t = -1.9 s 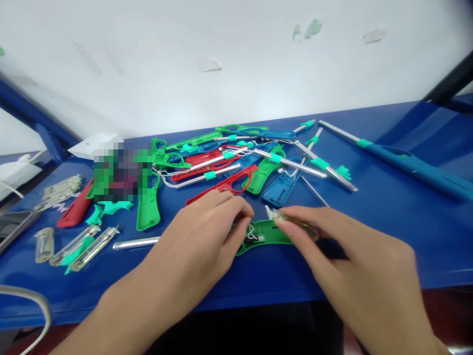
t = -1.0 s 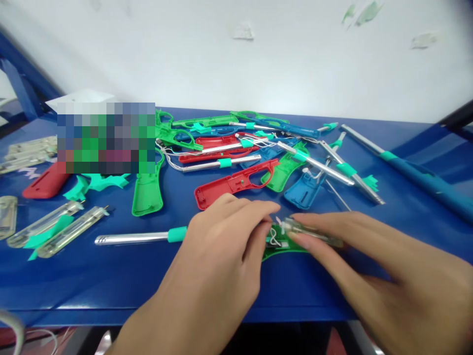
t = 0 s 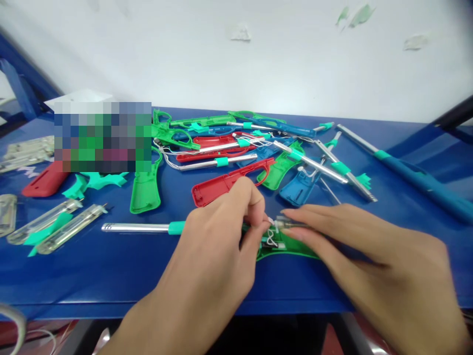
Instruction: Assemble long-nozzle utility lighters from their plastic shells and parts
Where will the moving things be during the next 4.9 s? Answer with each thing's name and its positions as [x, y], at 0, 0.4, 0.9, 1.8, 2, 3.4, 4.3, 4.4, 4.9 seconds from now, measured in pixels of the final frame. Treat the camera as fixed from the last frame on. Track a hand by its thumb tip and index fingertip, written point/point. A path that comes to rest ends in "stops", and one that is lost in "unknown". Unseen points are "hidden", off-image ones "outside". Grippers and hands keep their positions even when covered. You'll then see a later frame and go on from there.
clear lighter fuel tank: [296, 223] [311, 235] [310, 237] [309, 237] [308, 237] [309, 243] [298, 241] [298, 240] [308, 241]
green lighter body with metal nozzle: [268, 242] [266, 239] [268, 241] [269, 241] [269, 242] [271, 242] [272, 243] [277, 246] [278, 245]
left hand: [254, 217]/[255, 226] [267, 241]/[280, 212] [269, 241]/[288, 240] [267, 240]/[288, 242] [268, 241]/[290, 240] [267, 240]/[286, 235] [270, 243]/[296, 234] [268, 244]/[297, 238] [263, 241]/[291, 240]
right hand: [297, 227]/[287, 225] [303, 234]/[294, 233] [306, 236]/[293, 235] [310, 239]/[297, 232] [312, 239]/[296, 235] [317, 237]/[299, 238] [318, 249]/[288, 228] [321, 257]/[291, 222] [347, 275]/[328, 231]

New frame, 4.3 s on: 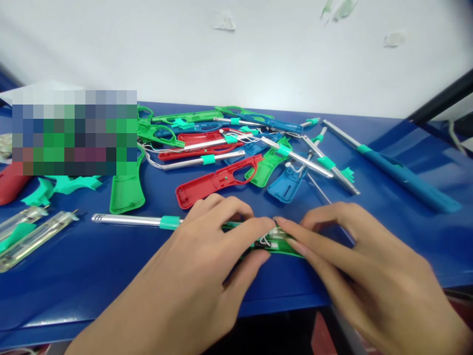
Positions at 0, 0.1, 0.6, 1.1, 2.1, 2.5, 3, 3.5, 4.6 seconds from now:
clear lighter fuel tank: [286, 238] [286, 237] [299, 238] [294, 234] [300, 239] [300, 240] [302, 236] [297, 243] [296, 232]
left hand: [258, 243]/[284, 232] [256, 243]/[285, 236] [251, 241]/[279, 238] [253, 240]/[270, 226] [253, 239]/[267, 236] [257, 241]/[263, 239] [255, 240]/[269, 234] [259, 247]/[263, 247] [260, 244]/[265, 216]
right hand: [306, 245]/[276, 226] [308, 253]/[279, 220] [334, 269]/[315, 227] [305, 271]/[289, 237] [279, 263]/[265, 235] [276, 262]/[262, 237] [273, 267]/[260, 234] [284, 260]/[273, 235] [256, 180]/[259, 187]

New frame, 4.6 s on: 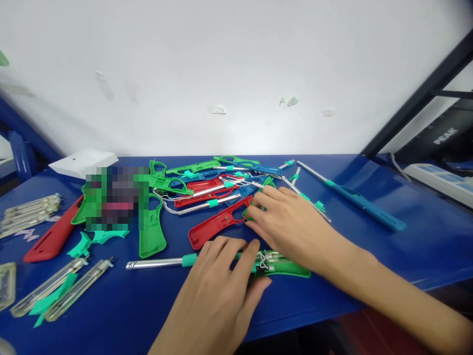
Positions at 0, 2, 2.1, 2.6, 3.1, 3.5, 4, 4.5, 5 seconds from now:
green lighter body with metal nozzle: [259, 263] [250, 266] [250, 266] [250, 266] [245, 267] [245, 270] [248, 270] [251, 270] [253, 271]
green lighter cover shell: [259, 196] [295, 226] [286, 235] [275, 234] [265, 260] [261, 263] [264, 261] [267, 261] [268, 262]
left hand: [259, 272]/[262, 248] [225, 252]/[224, 214] [218, 252]/[228, 228] [213, 246]/[228, 233] [210, 256]/[227, 248] [212, 260]/[226, 254] [216, 263]/[231, 257] [218, 263]/[235, 260] [219, 266]/[236, 261]
right hand: [252, 218]/[255, 223] [337, 209]/[328, 222] [334, 215]/[324, 223] [320, 225]/[305, 226] [304, 272]/[295, 239] [298, 272]/[285, 243] [299, 269]/[285, 241] [302, 269]/[287, 242] [305, 270]/[289, 238]

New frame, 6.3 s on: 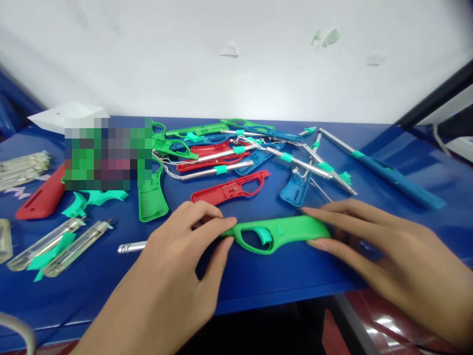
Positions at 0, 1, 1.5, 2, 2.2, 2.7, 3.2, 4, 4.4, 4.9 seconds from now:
left hand: [227, 234]/[241, 229] [251, 233]/[259, 225] [252, 242]/[259, 222] [247, 235]/[260, 221] [249, 237]/[259, 227] [249, 237]/[257, 227] [251, 242]/[256, 228] [256, 243]/[261, 233] stops
right hand: [320, 239]/[300, 212] [314, 238]/[293, 217] [313, 235]/[297, 216] [306, 234]/[292, 216] [307, 233]/[292, 214] [307, 232]/[291, 213] [307, 232]/[291, 211] [310, 236]/[296, 214] [309, 238]/[296, 216] [307, 239]/[294, 218]

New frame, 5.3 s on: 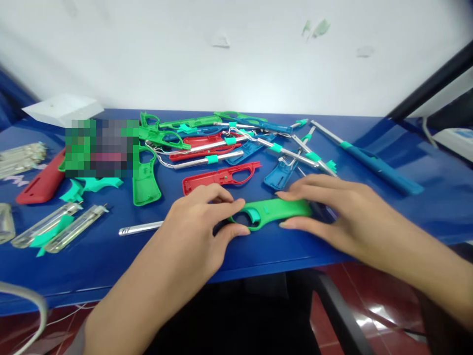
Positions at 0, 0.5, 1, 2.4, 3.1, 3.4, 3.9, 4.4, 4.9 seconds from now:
green lighter body with metal nozzle: [253, 217] [247, 215] [251, 214] [259, 218] [265, 189] [262, 201] [261, 228] [259, 231] [273, 224]
green lighter cover shell: [268, 210] [262, 209] [264, 209] [273, 215] [286, 195] [289, 206] [294, 232] [294, 243] [313, 237]
left hand: [242, 217]/[247, 207] [217, 211]/[247, 204] [237, 216]/[246, 204] [245, 206]/[261, 214] [221, 187]/[215, 210] [264, 212]/[258, 180] [281, 237]/[270, 208] [273, 231]/[262, 209] [322, 263]/[314, 203]
right hand: [282, 227]/[274, 200] [273, 222]/[263, 197] [271, 222]/[263, 205] [272, 228]/[269, 216] [290, 206]/[288, 194] [292, 217]/[284, 209] [289, 243]/[275, 233] [268, 258]/[265, 252] [292, 251]/[280, 254]

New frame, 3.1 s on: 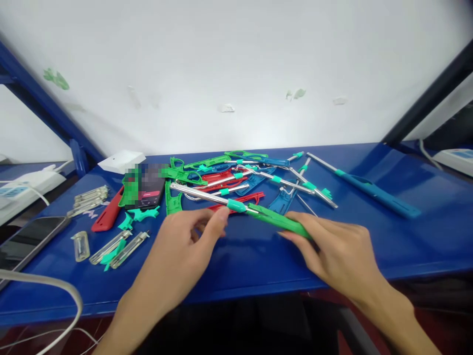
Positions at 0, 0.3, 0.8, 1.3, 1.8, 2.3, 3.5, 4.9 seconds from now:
green lighter body with metal nozzle: [266, 217] [262, 226] [258, 244] [258, 247] [266, 242] [264, 247] [264, 246] [265, 252]
green lighter cover shell: [282, 221] [281, 230] [279, 247] [281, 255] [292, 250] [291, 257] [284, 246] [285, 245]
left hand: [232, 217]/[229, 233] [261, 234]/[257, 211] [264, 246]/[260, 231] [261, 243]/[256, 231] [292, 264]/[287, 227] [302, 266]/[292, 254] [242, 252]/[257, 249] [258, 250]/[268, 220]
right hand: [285, 230]/[285, 221] [285, 238]/[280, 232] [280, 256]/[271, 250] [267, 269]/[266, 265] [282, 262]/[275, 265] [282, 271]/[278, 274] [273, 257]/[273, 237] [276, 258]/[272, 243]

